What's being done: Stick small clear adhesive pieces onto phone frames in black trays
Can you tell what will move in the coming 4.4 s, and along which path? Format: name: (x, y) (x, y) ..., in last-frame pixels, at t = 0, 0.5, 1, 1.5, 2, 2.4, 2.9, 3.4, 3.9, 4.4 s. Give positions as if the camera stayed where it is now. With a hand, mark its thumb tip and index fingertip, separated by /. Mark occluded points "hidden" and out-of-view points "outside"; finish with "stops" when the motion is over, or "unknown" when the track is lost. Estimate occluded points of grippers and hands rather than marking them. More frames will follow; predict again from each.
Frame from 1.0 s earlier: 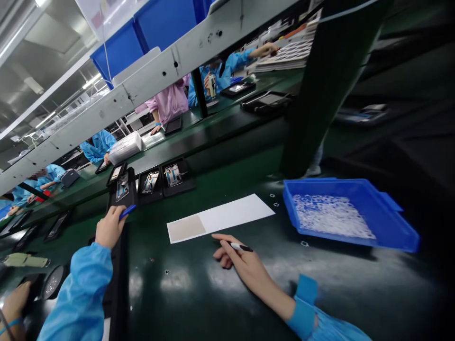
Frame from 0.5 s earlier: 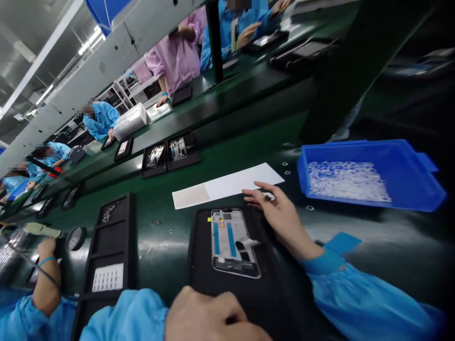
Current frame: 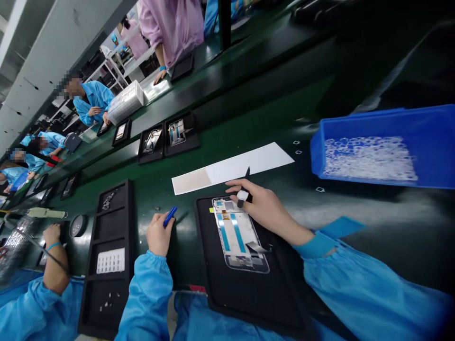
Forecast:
blue pen tool with cream tip: (170, 216) (186, 242) (211, 246) (151, 161) (141, 157) (171, 219) (174, 219) (178, 212) (181, 208) (178, 213)
black tweezers with white wrap: (243, 192) (220, 215) (231, 201) (240, 188) (240, 190) (233, 202) (233, 201) (234, 202) (240, 202) (239, 204)
black tray with phone frame: (151, 143) (151, 143) (151, 143) (148, 143) (134, 152) (132, 157) stops
left hand: (169, 219)/(170, 217) (183, 220)/(186, 219) (210, 218)/(213, 214) (148, 165)/(149, 159) (145, 157)/(150, 164) (193, 214)/(189, 213) (192, 217)/(188, 217) (191, 211)/(183, 211) stops
right hand: (234, 195)/(225, 186) (206, 212)/(201, 202) (215, 206)/(211, 199) (226, 188)/(222, 183) (223, 195)/(219, 186) (213, 207)/(211, 197) (214, 209)/(211, 197) (217, 215)/(212, 198) (220, 212)/(216, 192) (219, 211)/(216, 194)

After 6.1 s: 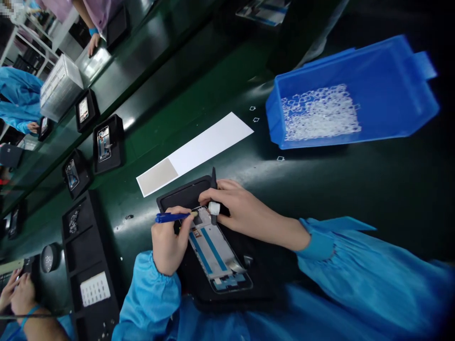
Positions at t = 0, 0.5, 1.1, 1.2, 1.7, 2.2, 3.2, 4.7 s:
blue pen tool with cream tip: (174, 217) (178, 213) (184, 220) (156, 216) (210, 234) (178, 194) (187, 183) (187, 194)
black tweezers with white wrap: (214, 200) (214, 201) (214, 201) (214, 203) (252, 181) (242, 167) (188, 148) (227, 199)
left hand: (189, 214)/(190, 212) (192, 212)/(192, 210) (193, 213)/(193, 212) (175, 212)/(176, 211) (186, 222)/(197, 212) (168, 193)/(172, 182) (175, 186)/(181, 173) (189, 200)/(190, 206)
right hand: (219, 207)/(202, 205) (219, 207)/(205, 207) (216, 208)/(202, 207) (216, 208)/(202, 206) (231, 176)/(215, 169) (219, 163)/(215, 164) (175, 153)/(182, 153) (204, 200)/(217, 208)

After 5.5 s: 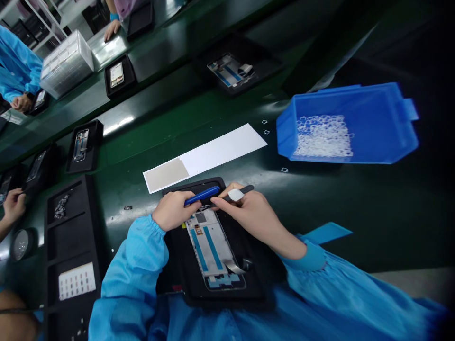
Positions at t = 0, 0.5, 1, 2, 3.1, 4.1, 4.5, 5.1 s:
blue pen tool with cream tip: (202, 196) (208, 200) (206, 199) (185, 307) (72, 169) outside (183, 240) (132, 203)
black tweezers with white wrap: (233, 195) (236, 198) (235, 203) (265, 197) (235, 184) (238, 189) (230, 186) (215, 182)
black tray with phone frame: (214, 248) (214, 248) (214, 248) (217, 250) (172, 100) stops
black tray with phone frame: (83, 146) (83, 146) (83, 146) (83, 146) (64, 153) (194, 273) (205, 251) (206, 267)
white adhesive backing sheet: (204, 157) (204, 157) (204, 157) (204, 157) (204, 157) (204, 157) (204, 157) (200, 169)
left hand: (199, 203)/(196, 208) (199, 206)/(197, 205) (199, 206)/(196, 206) (186, 286)/(165, 250) (76, 180)/(72, 175) (194, 337)/(210, 323) (181, 236)/(183, 234) (128, 209)/(129, 205)
right hand: (212, 197)/(217, 207) (215, 198)/(228, 208) (213, 204)/(221, 209) (244, 188)/(240, 189) (218, 178)/(206, 175) (226, 182)/(217, 168) (215, 190)/(217, 166) (204, 192)/(193, 181)

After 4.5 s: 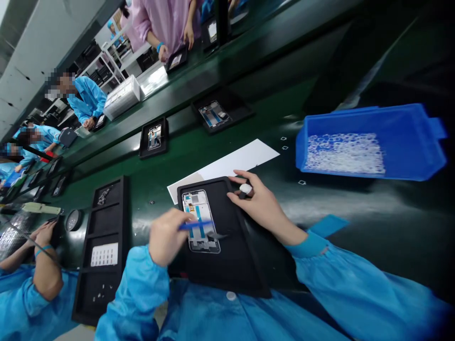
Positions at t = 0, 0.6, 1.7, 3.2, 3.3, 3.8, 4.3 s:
blue pen tool with cream tip: (194, 225) (157, 199) (142, 199) (160, 224) (163, 227) (168, 225) (168, 225)
black tweezers with white wrap: (244, 190) (228, 184) (220, 192) (216, 202) (217, 203) (219, 200) (220, 200)
black tray with phone frame: (208, 227) (209, 244) stops
white adhesive backing sheet: (224, 166) (217, 175) (233, 165) stops
left hand: (192, 221)/(195, 221) (153, 203)/(154, 200) (150, 202)/(150, 201) (170, 209)/(182, 220) (174, 211)/(185, 220) (180, 208)/(189, 219) (181, 209)/(190, 220)
right hand: (229, 192)/(233, 173) (217, 191)/(210, 183) (209, 195)/(204, 191) (196, 210)/(199, 198) (197, 208)/(199, 197) (202, 203)/(204, 194) (204, 205)/(205, 195)

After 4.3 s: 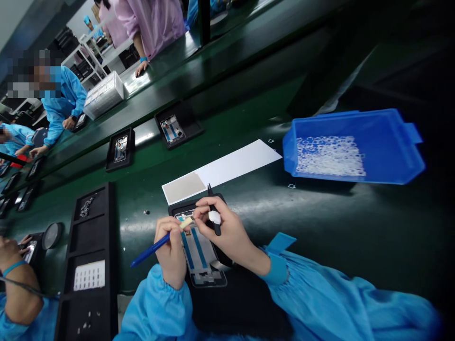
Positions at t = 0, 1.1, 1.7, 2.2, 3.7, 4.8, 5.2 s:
blue pen tool with cream tip: (159, 244) (166, 218) (175, 214) (182, 219) (201, 237) (207, 196) (179, 197)
black tweezers with white wrap: (214, 212) (207, 203) (209, 210) (210, 210) (238, 190) (225, 158) (226, 205)
left hand: (173, 224)/(183, 235) (178, 217)/(179, 213) (184, 217)/(186, 212) (190, 218)/(193, 213) (182, 228)/(190, 220) (189, 194)/(203, 185) (182, 201)/(183, 207)
right hand: (197, 218)/(197, 207) (206, 209)/(195, 206) (212, 214)/(198, 210) (213, 214)/(199, 211) (223, 184)/(218, 184) (208, 158)/(218, 162) (204, 201)/(216, 209)

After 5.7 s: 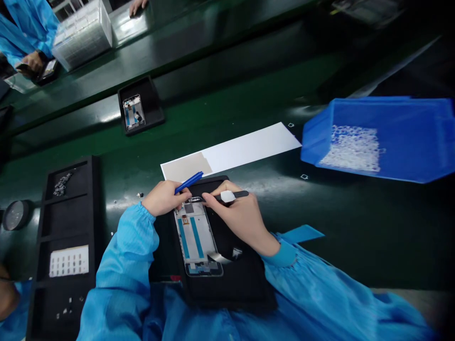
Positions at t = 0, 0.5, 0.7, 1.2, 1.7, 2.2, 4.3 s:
blue pen tool with cream tip: (188, 183) (190, 183) (191, 185) (200, 189) (182, 187) (181, 274) hidden
black tweezers with white wrap: (226, 196) (225, 196) (225, 197) (223, 199) (242, 198) (264, 201) (266, 166)
black tray with phone frame: (201, 239) (201, 239) (201, 239) (201, 239) (201, 239) (202, 241) (306, 30)
left hand: (189, 195)/(188, 201) (188, 195)/(188, 201) (189, 196)/(188, 201) (189, 196)/(186, 196) (183, 195)/(181, 192) (188, 270)/(173, 238) (231, 289)/(232, 286)
right hand: (205, 193)/(213, 202) (204, 193)/(212, 202) (205, 193)/(212, 201) (204, 197)/(211, 204) (217, 190)/(224, 199) (243, 190)/(233, 187) (256, 159)/(245, 147)

